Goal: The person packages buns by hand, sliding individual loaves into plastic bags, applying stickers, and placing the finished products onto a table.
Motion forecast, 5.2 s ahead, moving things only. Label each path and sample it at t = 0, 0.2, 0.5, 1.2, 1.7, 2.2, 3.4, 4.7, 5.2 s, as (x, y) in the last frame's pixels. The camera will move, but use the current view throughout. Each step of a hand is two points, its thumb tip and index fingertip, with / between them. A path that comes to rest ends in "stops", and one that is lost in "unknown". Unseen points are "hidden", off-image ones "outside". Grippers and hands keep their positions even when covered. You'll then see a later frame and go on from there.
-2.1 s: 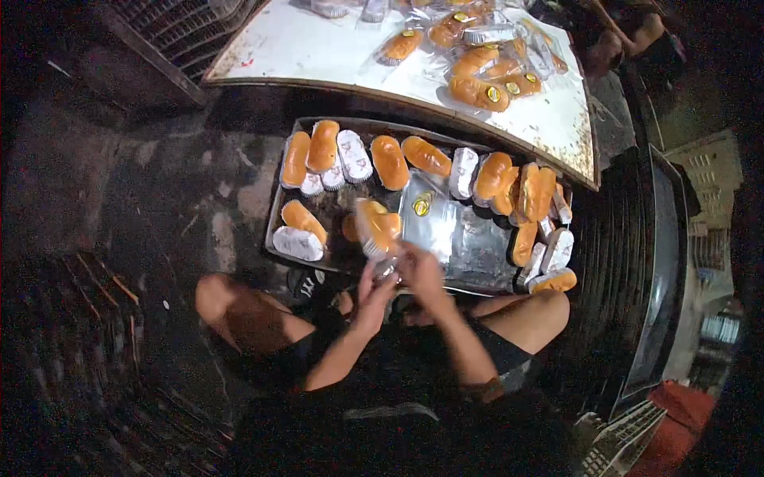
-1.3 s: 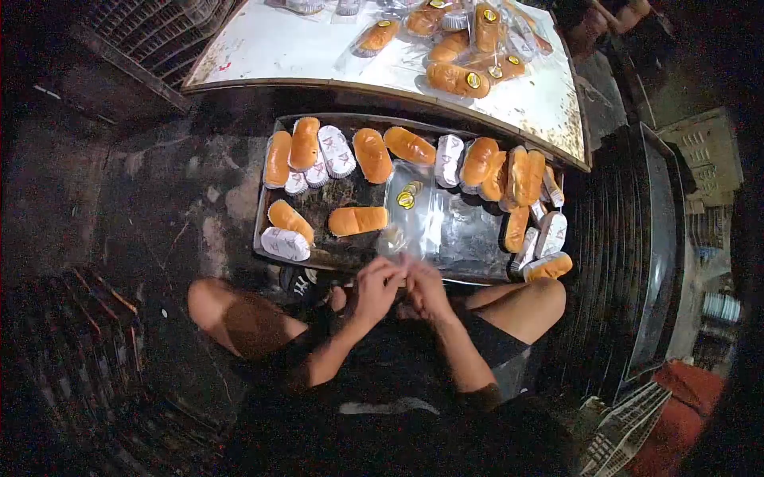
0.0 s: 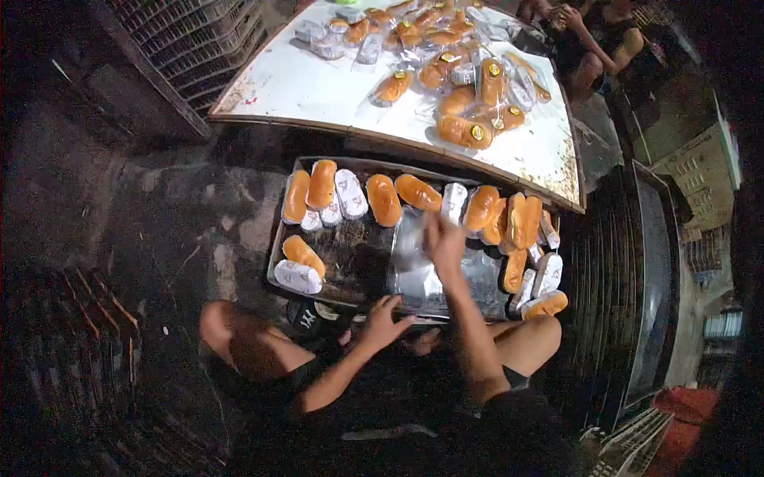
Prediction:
bun in paper liner: (500, 87) (517, 67) hidden hidden hidden hidden hidden hidden hidden
bun in paper liner: (481, 207) (481, 207) (481, 207) (489, 205) (479, 227) (465, 259) (434, 269) (483, 104) hidden
clear plastic bag with sticker: (499, 103) (513, 71) hidden hidden hidden hidden hidden hidden hidden
clear plastic bag with sticker: hidden (406, 277) (389, 292) (338, 274) (346, 277) (310, 265) (313, 263) (477, 101) hidden
left hand: (407, 314)/(403, 299) (392, 309)/(393, 300) (397, 312)/(397, 307) (332, 272)/(336, 268) (343, 277)/(344, 266) (306, 269)/(312, 259) (310, 263)/(318, 256) (392, 312)/(392, 301) (407, 309)/(408, 299)
right hand: (424, 223)/(426, 217) (409, 208)/(424, 189) (399, 316)/(406, 315) (463, 220)/(478, 195) (472, 254)/(477, 229) (466, 285)/(468, 271) (450, 297)/(445, 285) (425, 223)/(444, 196) (415, 298)/(411, 288)

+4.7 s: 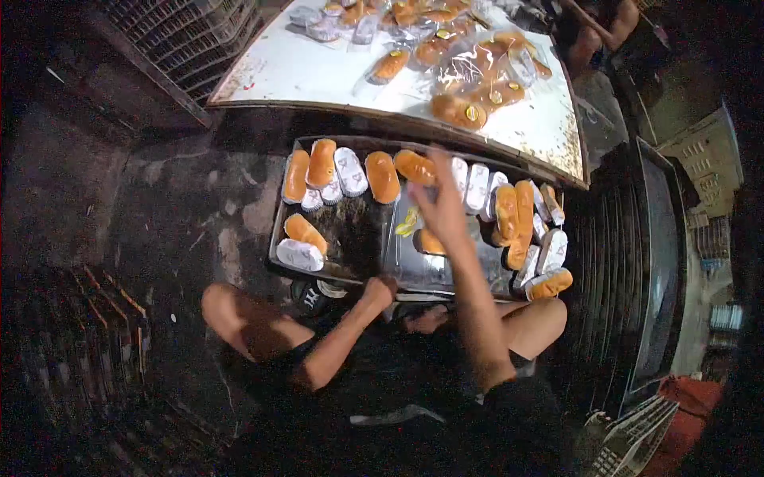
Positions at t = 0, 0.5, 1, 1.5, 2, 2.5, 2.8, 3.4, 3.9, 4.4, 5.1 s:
scored bun in paper liner: (434, 242) (434, 242) (443, 241) (393, 276) (390, 282) (389, 275) (382, 283) hidden hidden hidden hidden
bun in paper liner: (458, 179) (458, 179) (458, 179) (458, 179) (458, 179) (458, 179) (458, 179) (458, 179) (458, 179) (458, 179) (386, 260)
clear plastic bag with sticker: (400, 250) (384, 249) (330, 246) (350, 247) (353, 228) (356, 223) (367, 228) (418, 205) hidden hidden hidden
clear plastic bag with sticker: hidden hidden hidden hidden hidden hidden hidden hidden (396, 270) (352, 234) (340, 216)
left hand: (394, 289)/(394, 277) (405, 283)/(406, 272) (331, 249)/(334, 241) (362, 254)/(351, 235) (365, 259)/(345, 228) (376, 258)/(351, 223) (367, 263)/(372, 242) (409, 285)/(401, 262) (403, 288)/(404, 283) (353, 245)/(357, 236) (338, 239)/(337, 224)
right hand: (419, 193)/(437, 165) (414, 271)/(410, 262) (446, 242)/(462, 227) (389, 274)/(408, 260) (382, 280)/(405, 254) (392, 271)/(402, 264) (383, 274)/(407, 254) (414, 199)/(418, 193) (405, 295)/(409, 291) (394, 247)/(383, 239) (407, 273)/(419, 265)

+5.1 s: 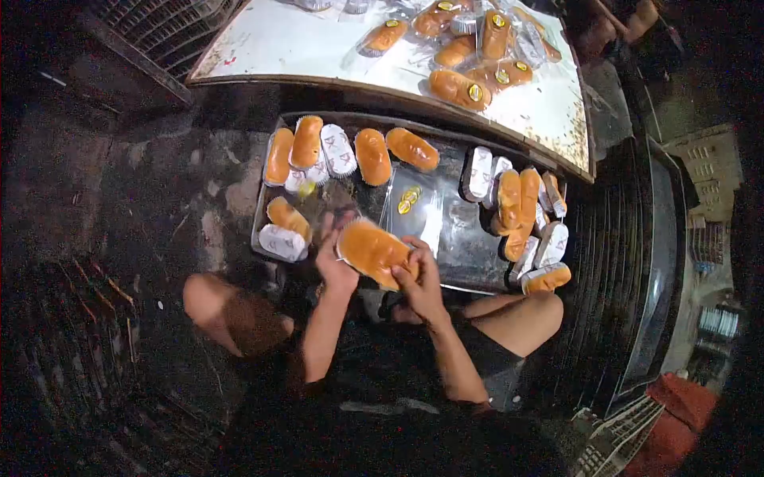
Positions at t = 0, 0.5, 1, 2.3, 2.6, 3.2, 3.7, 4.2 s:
bun in paper liner: (375, 253) (360, 217) hidden hidden hidden hidden hidden hidden
bun in paper liner: (510, 198) (510, 198) (510, 198) (493, 223) (378, 260) (502, 32) hidden hidden
bun in paper liner: (529, 196) (529, 196) (529, 196) (529, 196) (529, 196) (529, 196) (529, 196) (495, 217)
clear plastic bag with sticker: (325, 205) (362, 219) hidden hidden hidden hidden hidden hidden
clear plastic bag with sticker: hidden hidden (369, 264) (306, 218) (343, 209) (497, 32) hidden hidden
clear plastic bag with sticker: hidden hidden hidden hidden hidden (402, 234) (391, 247) (347, 228)
left hand: (321, 232)/(321, 214) (381, 264)/(376, 245) (382, 283)/(383, 279) (303, 220)/(309, 215) (359, 232)/(360, 218) (398, 277)/(390, 256) (398, 278)/(398, 272) (357, 239)/(362, 234)
right hand: (398, 271)/(411, 263) (396, 215)/(395, 211) (390, 288)/(395, 285) (498, 238)/(499, 229) (397, 289)/(394, 263) (419, 158)/(434, 132) (406, 280)/(406, 273) (451, 242)/(470, 230)

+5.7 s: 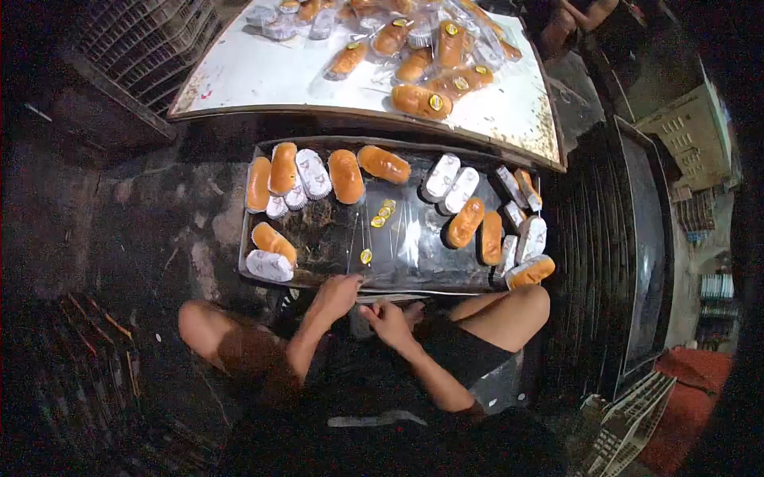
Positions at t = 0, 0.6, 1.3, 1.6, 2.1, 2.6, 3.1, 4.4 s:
bun in paper liner: (466, 223) (466, 223) (338, 279) (320, 265) (378, 8) hidden hidden hidden
bun in paper liner: (461, 190) (461, 190) (461, 190) (461, 190) (461, 190) (461, 190) (461, 189) (335, 245)
clear plastic bag with sticker: (364, 262) (381, 228) (282, 249) (320, 255) (389, 11) hidden hidden hidden
clear plastic bag with sticker: hidden hidden hidden hidden (358, 252) (349, 245) (307, 245) (331, 241)
left hand: (356, 286)/(355, 287) (373, 280)/(365, 264) (295, 255)/(298, 242) (324, 270)/(331, 260) (365, 288)/(364, 273) (368, 276)/(367, 267) (310, 254)/(312, 247) (350, 253)/(362, 251)
right hand: (366, 305)/(378, 311) (403, 259)/(388, 249) (376, 299)/(374, 273) (339, 301)/(359, 259) (364, 200)/(377, 170) (381, 262)/(374, 256) (422, 209)/(444, 188) (372, 280)/(387, 260)

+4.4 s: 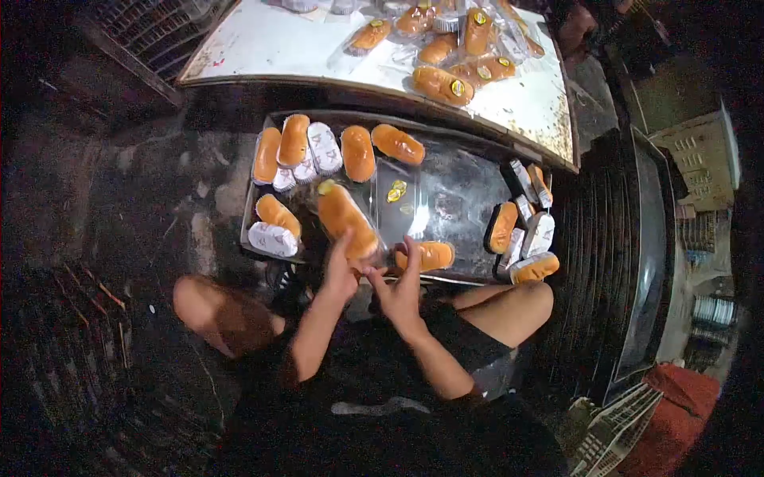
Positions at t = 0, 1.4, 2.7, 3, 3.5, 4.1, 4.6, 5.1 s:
bun in paper liner: (425, 255) (425, 255) (402, 254) (361, 290) (367, 264) (457, 105) hidden hidden
clear plastic bag with sticker: hidden (367, 252) (288, 232) (313, 220) (345, 204) (451, 105) hidden hidden
clear plastic bag with sticker: hidden hidden hidden hidden hidden (369, 230) (376, 251) (272, 254)
left hand: (362, 231)/(373, 230) (369, 269)/(353, 256) (279, 232)/(296, 218) (307, 239)/(313, 212) (362, 256)/(342, 223) (380, 276)/(382, 249) (379, 260)/(378, 255) (254, 246)/(253, 235)
right hand: (382, 260)/(399, 241) (374, 277)/(367, 264) (408, 261)/(414, 238) (364, 289)/(381, 240) (368, 260)/(388, 241) (420, 143)/(437, 119) (383, 264)/(389, 249) (326, 206)/(332, 179)

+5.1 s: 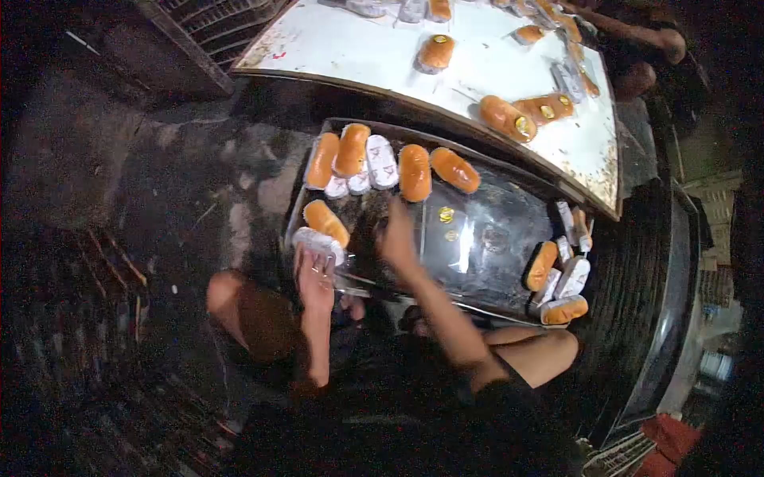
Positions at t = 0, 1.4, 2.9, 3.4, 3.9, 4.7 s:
bun in paper liner: (455, 169) (455, 169) (458, 169) (377, 262) (538, 100) hidden
clear plastic bag with sticker: hidden (436, 254) (279, 240) (356, 246) (537, 99) hidden
left hand: (304, 254)/(303, 242) (414, 298)/(415, 296) (278, 256)/(275, 234) (357, 254)/(366, 244) (417, 300)/(421, 289) (419, 296)/(419, 291)
right hand: (382, 224)/(392, 199) (424, 292)/(427, 278) (457, 184)/(461, 162) (392, 292)/(407, 264) (435, 206)/(458, 186) (440, 315)/(447, 307)

